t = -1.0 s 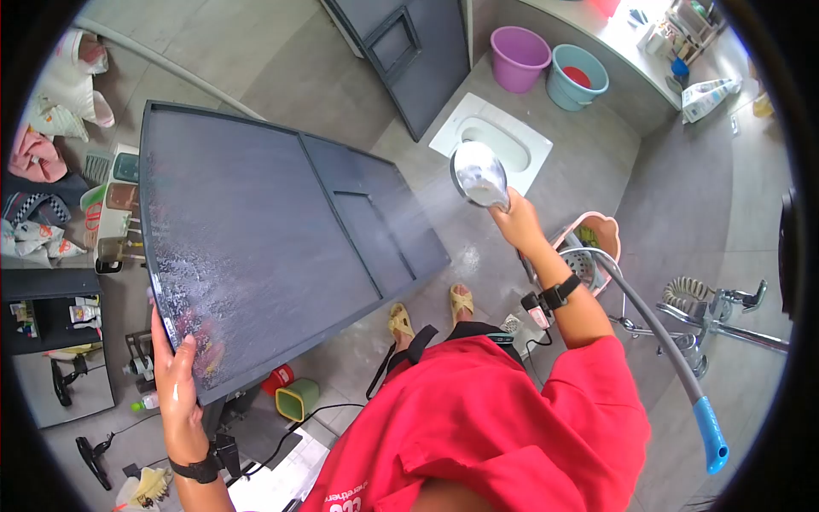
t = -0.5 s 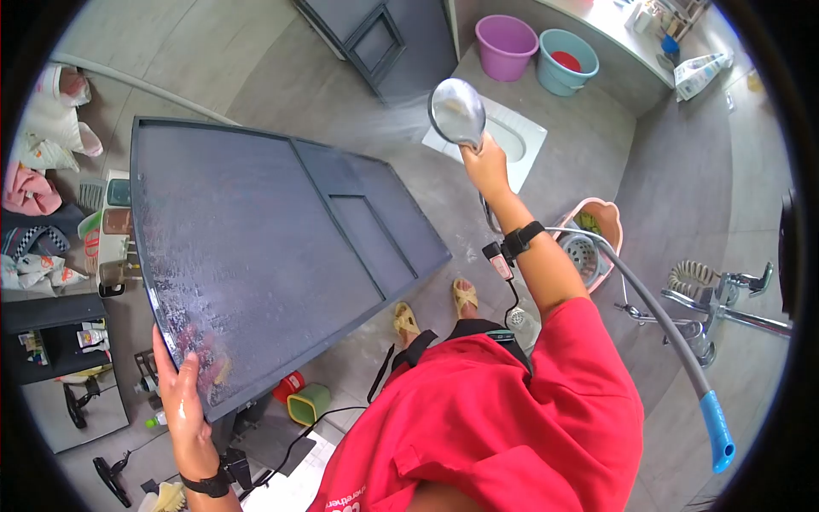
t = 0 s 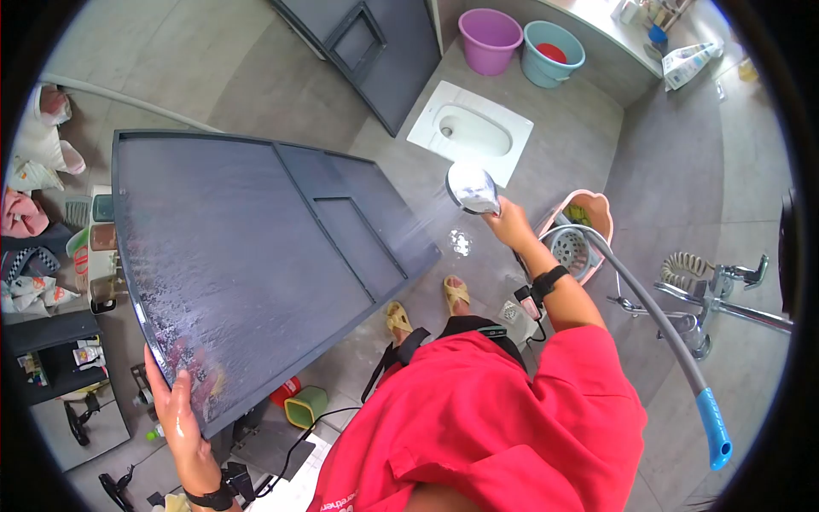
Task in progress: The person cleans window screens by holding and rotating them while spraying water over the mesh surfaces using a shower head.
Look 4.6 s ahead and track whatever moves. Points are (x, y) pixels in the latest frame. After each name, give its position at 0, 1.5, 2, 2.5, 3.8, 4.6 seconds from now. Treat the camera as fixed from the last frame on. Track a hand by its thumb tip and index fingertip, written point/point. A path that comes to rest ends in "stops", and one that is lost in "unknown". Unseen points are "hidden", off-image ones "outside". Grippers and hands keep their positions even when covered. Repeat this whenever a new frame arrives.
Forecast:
dark gray framed window screen: (262, 256) (263, 257) (262, 257) (261, 254) (305, 208) (326, 137)
chrome handheld shower head: (473, 189) (390, 163) (432, 123) (470, 150) (468, 147) (555, 171)
left hand: (180, 371)/(152, 341) (180, 372)/(152, 341) (179, 370)/(153, 341) (178, 367)/(152, 339) (207, 344)/(206, 282) (263, 97)/(247, 51)
right hand: (484, 211)/(491, 206) (413, 189)/(416, 180) (436, 151)/(449, 146) (477, 174)/(488, 173) (469, 173)/(483, 172) (547, 199)/(557, 203)

